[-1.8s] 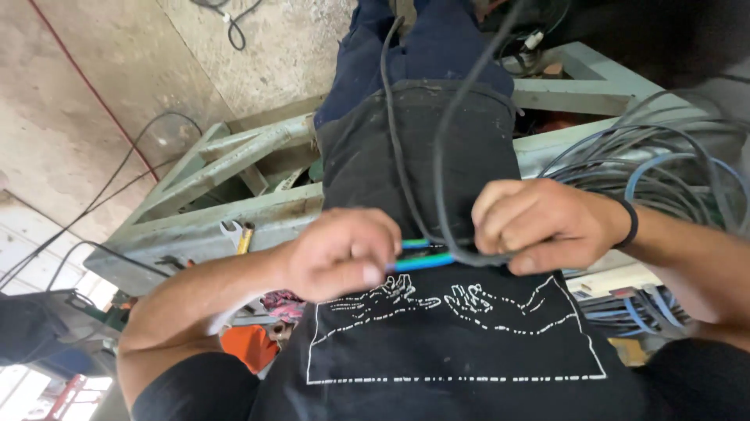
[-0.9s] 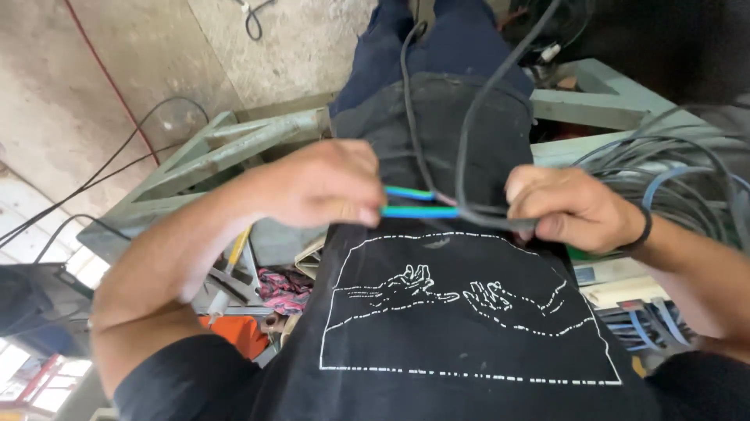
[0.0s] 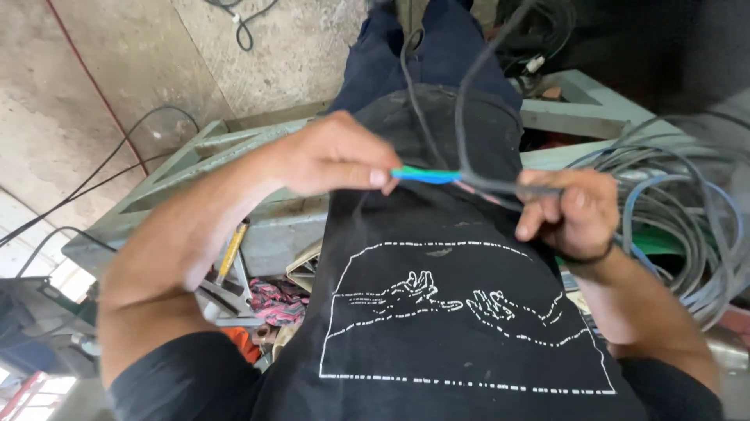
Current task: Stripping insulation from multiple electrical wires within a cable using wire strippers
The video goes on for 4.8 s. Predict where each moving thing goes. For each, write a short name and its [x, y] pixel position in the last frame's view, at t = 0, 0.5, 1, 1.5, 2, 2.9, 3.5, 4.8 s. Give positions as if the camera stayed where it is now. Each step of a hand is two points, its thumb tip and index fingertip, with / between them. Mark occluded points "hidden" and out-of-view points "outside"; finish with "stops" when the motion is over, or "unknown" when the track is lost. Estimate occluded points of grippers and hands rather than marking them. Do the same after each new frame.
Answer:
dark grey cable with exposed blue and green wires: [455, 179] [433, 103] [450, 141] [456, 96] [444, 202] [472, 96] [430, 107] [414, 88]
left hand: [386, 180]/[382, 191] [401, 115]/[421, 98] [403, 29]/[397, 39] [426, 105]/[441, 104] [386, 213]/[345, 209] [449, 103]/[410, 92] [394, 21]/[392, 41] unknown
right hand: [576, 191]/[534, 194] [483, 99]/[478, 98] [499, 124]/[491, 82] [494, 105]/[474, 112] [556, 249]/[547, 264] [530, 102]/[531, 140] [554, 134]/[521, 121] [599, 43]/[583, 95]

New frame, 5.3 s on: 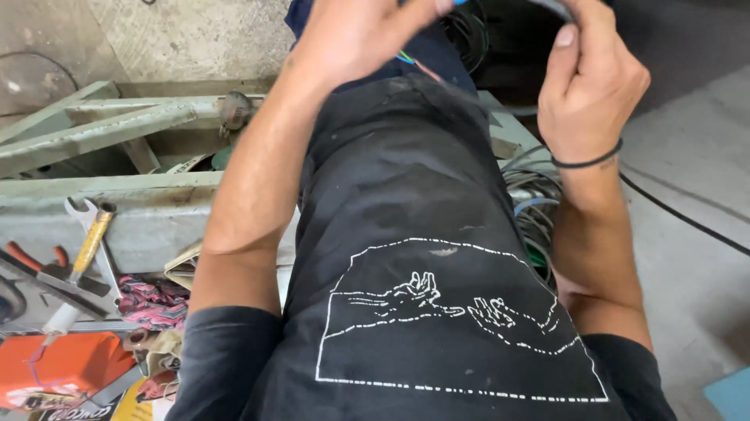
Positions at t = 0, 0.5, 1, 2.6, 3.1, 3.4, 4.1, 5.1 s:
dark grey cable with exposed blue and green wires: [429, 72] [432, 85] [436, 67] [378, 66] [380, 81] [394, 85] [411, 93] [366, 183]
left hand: [437, 4]/[413, 9] outside/[403, 20] [425, 7]/[418, 4] [302, 14]/[307, 13] [344, 12]/[355, 27] [380, 20]/[379, 29] [396, 129]/[396, 121] [358, 260]/[322, 262]
right hand: [572, 29]/outside outside/[625, 26] [573, 4]/[568, 10] outside outside outside/[591, 6] [402, 80]/[398, 32] [485, 218]/[507, 220]

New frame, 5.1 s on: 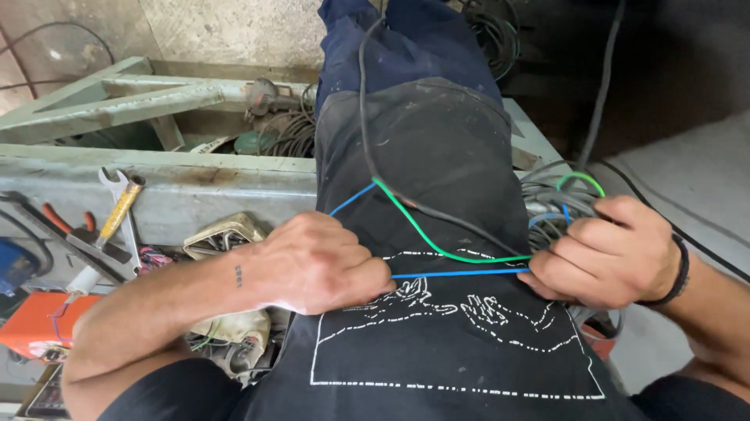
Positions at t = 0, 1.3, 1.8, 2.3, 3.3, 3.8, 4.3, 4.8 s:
dark grey cable with exposed blue and green wires: [405, 201] [372, 54] [380, 39] [426, 93] [442, 117] [484, 111] [484, 121] [472, 130]
left hand: [390, 278]/[355, 276] outside [327, 24]/[305, 8] [394, 151]/[375, 147] outside/[478, 11] [436, 58]/[456, 50] [452, 109]/[457, 98] [456, 135]/[467, 125]
right hand: [522, 249]/[545, 253] [422, 112]/[427, 104] [451, 102]/[452, 98] [545, 43]/outside [528, 130]/[508, 139] [695, 148]/[631, 147] [742, 146]/[711, 147] [707, 120]/[688, 107]

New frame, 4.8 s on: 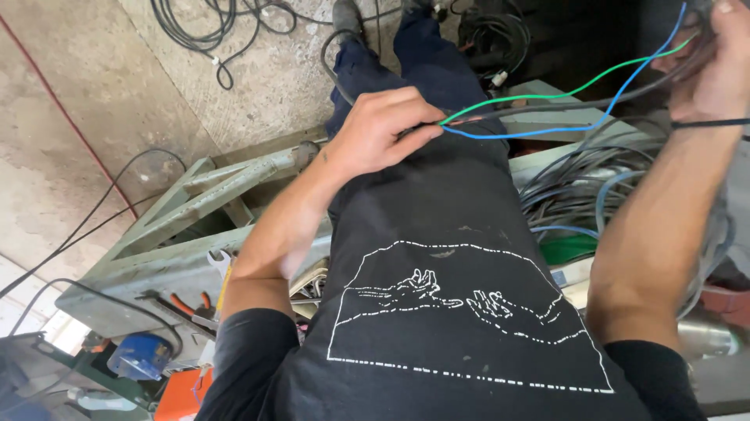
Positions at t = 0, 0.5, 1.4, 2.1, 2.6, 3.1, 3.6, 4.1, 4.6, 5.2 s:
dark grey cable with exposed blue and green wires: [466, 119] [438, 113] [422, 99] [428, 121] [422, 126] [426, 105] [437, 87] [424, 68] [426, 27] [438, 46]
red and black wire stripping pliers: hidden hidden hidden hidden hidden hidden hidden outside [458, 86] [446, 90]
left hand: [435, 130]/[440, 118] [420, 127]/[423, 118] [398, 118]/[395, 100] [416, 104]/[423, 128] [419, 103]/[423, 127] [411, 85]/[419, 91] [402, 101]/[426, 95] [406, 96]/[411, 110] [409, 64]/[424, 67] [427, 75]/[430, 82]
right hand: [730, 11]/[705, 6] [437, 137]/[429, 67] [439, 92]/[448, 81] [440, 124]/[436, 124] [437, 118]/[435, 106] [422, 127]/[417, 125] [429, 142]/[430, 132] outside [467, 132]/[459, 93] [458, 125]/[442, 69]

